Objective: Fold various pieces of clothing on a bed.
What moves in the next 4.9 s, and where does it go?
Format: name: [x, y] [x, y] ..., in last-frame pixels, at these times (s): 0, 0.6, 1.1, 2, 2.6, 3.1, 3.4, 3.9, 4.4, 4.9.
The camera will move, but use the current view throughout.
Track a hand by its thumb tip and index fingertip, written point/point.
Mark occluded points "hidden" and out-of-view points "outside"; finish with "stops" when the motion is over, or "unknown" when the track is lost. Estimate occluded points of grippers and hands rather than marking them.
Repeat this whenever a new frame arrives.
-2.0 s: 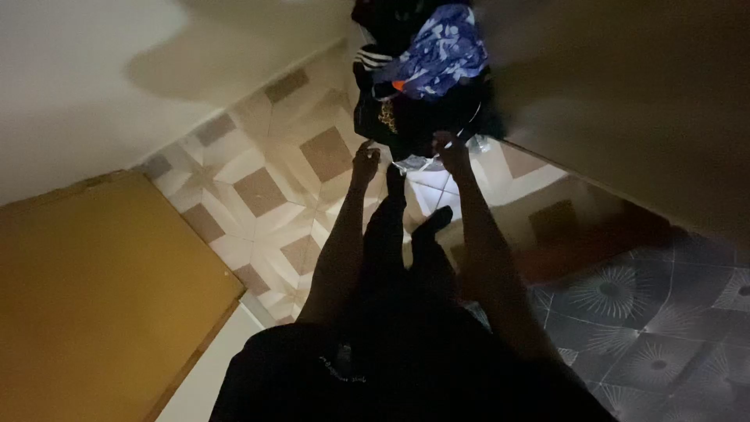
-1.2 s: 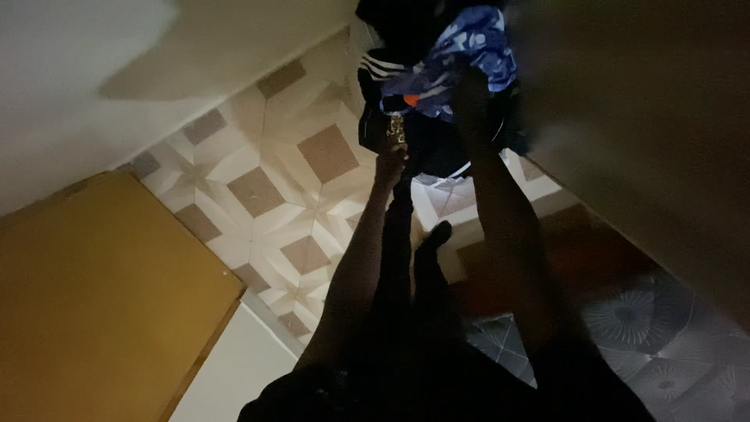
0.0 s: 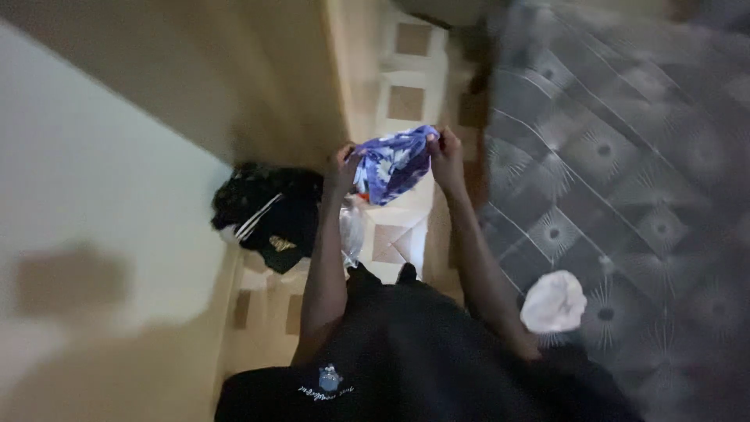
blue floral dress: [394, 164] [482, 223] [527, 264] [561, 295] [558, 279] [555, 278] [542, 273] [538, 270] [537, 271] [559, 289]
orange socks: [363, 197] [411, 257] [430, 240] [475, 223] [475, 223] [474, 224] [494, 205] [497, 128] [467, 152] [467, 152]
left hand: [364, 152]/[362, 154] [470, 201]/[463, 195] [532, 232]/[524, 219] [530, 300]/[544, 287] [484, 245]/[487, 243] [498, 217]/[502, 216] [515, 178]/[519, 177] [516, 118]/[513, 115] [490, 192]/[495, 173] [536, 328]/[544, 302]
right hand: [431, 132]/[429, 136] [552, 222]/[543, 218] [606, 292]/[596, 281] [615, 333]/[611, 334] [567, 320]/[566, 323] [552, 325]/[553, 326] [534, 324]/[534, 325] [539, 320]/[534, 325] [539, 326]/[543, 325] [616, 330]/[614, 332]

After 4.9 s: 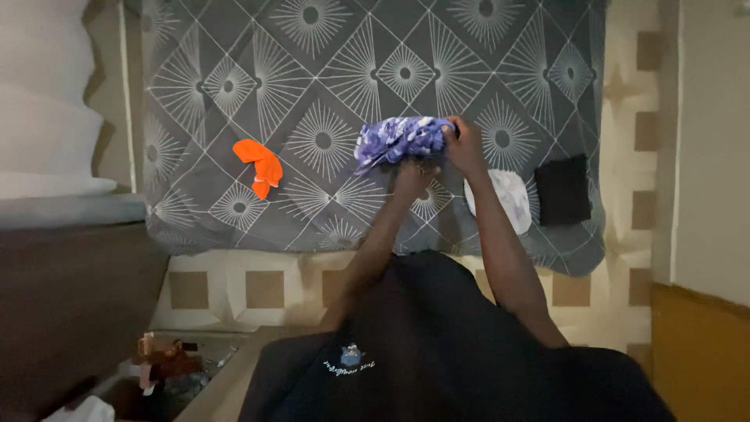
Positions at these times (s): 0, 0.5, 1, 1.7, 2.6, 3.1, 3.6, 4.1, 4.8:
blue floral dress: [404, 141] [439, 118] [455, 113] [441, 92] [438, 96] [434, 105] [442, 94] [436, 102] [457, 97]
left hand: [439, 171]/[417, 154] [412, 107]/[412, 110] [446, 46]/[445, 34] [368, 26]/[362, 12] [306, 41]/[294, 17] [289, 42]/[280, 22] [295, 36]/[298, 43] [259, 24]/[249, 49] [265, 49]/[281, 51]
right hand: [442, 125]/[445, 123] [470, 85]/[465, 87] [489, 73]/[480, 53] [525, 88]/[528, 84] [572, 72]/[565, 59] [563, 85]/[562, 70] [588, 70]/[592, 64] [588, 93]/[580, 91] [647, 45]/[631, 47]

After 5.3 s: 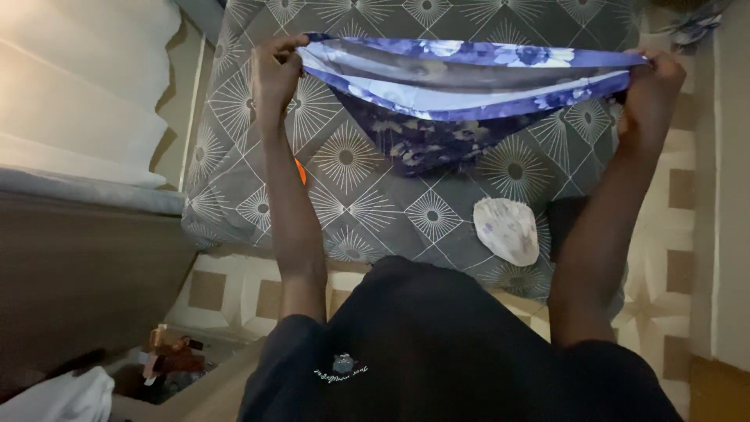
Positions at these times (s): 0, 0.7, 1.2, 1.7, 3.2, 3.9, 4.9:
blue floral dress: [451, 96] [437, 68] [438, 41] [438, 18] [408, 182] [405, 202] [405, 214]
left hand: [296, 59]/[304, 38] [215, 3]/[223, 6] unknown
right hand: [634, 63]/[624, 57] [698, 12]/[664, 24] unknown

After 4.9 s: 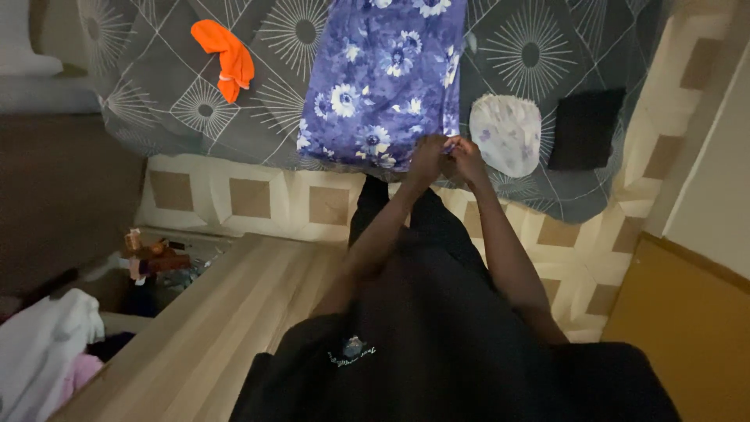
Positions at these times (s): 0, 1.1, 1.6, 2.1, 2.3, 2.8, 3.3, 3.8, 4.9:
blue floral dress: [387, 82] [359, 68] [320, 74] [329, 99] [342, 85] [337, 97] [318, 105] [310, 114] [303, 144]
left hand: [446, 158]/[453, 141] [378, 161]/[387, 148] [313, 171]/[315, 166] [274, 145]/[263, 151] [293, 135]/[280, 141] [286, 140]/[285, 142] [269, 146]/[271, 153] [267, 153]/[268, 156] [270, 214]/[268, 204]
right hand: [453, 143]/[446, 145] outside unknown

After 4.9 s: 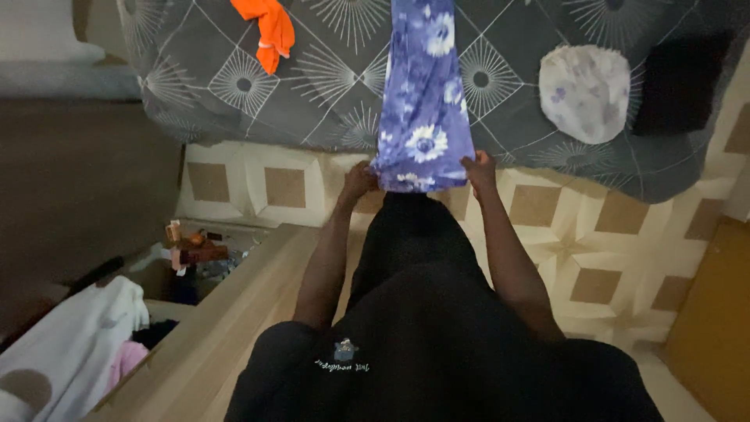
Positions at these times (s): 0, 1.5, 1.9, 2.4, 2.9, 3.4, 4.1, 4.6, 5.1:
blue floral dress: [422, 94] outside outside outside outside outside outside outside outside
left hand: [381, 173]/[376, 164] outside outside outside [443, 14]/[458, 5] outside outside outside outside
right hand: [460, 156]/[464, 154] outside outside outside [498, 11]/[477, 2] outside outside outside outside

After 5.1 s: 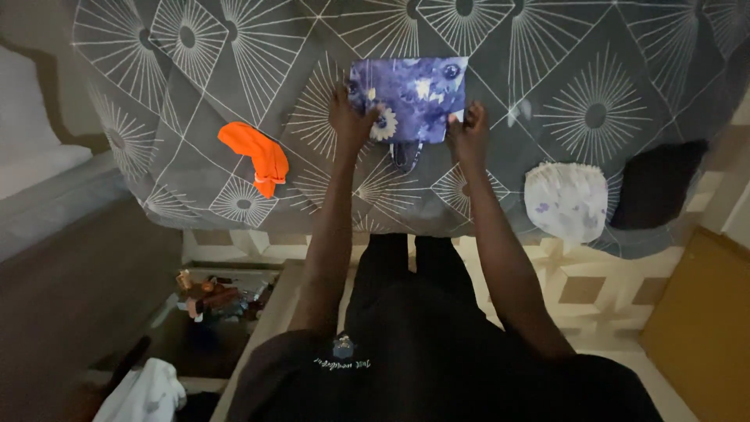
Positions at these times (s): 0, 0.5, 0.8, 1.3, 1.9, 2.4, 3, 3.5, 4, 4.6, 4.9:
blue floral dress: [408, 101] [411, 108] [453, 122] [628, 191] [616, 154] stops
orange socks: [258, 155] [258, 155] [258, 155] [258, 155] [258, 155] [258, 155] [258, 155] [240, 150] [243, 157] [302, 182] [322, 180]
left hand: [384, 109]/[340, 79] [397, 111]/[372, 81] [449, 122]/[435, 97] [675, 177]/[682, 146] [534, 130]/[540, 119] [382, 177]/[375, 164] [287, 216]/[284, 210] [241, 187]/[232, 176] [244, 174]/[235, 171] [281, 189]/[277, 178] [295, 198]/[297, 183]
right hand: [450, 115]/[472, 100] [431, 116]/[437, 111] [490, 143]/[501, 135] [665, 235]/[672, 237] [601, 205]/[622, 215] [575, 157]/[609, 143] [388, 189]/[392, 177] [350, 186]/[347, 181] [331, 186]/[333, 179] [295, 188]/[297, 178] [322, 172]/[326, 171]

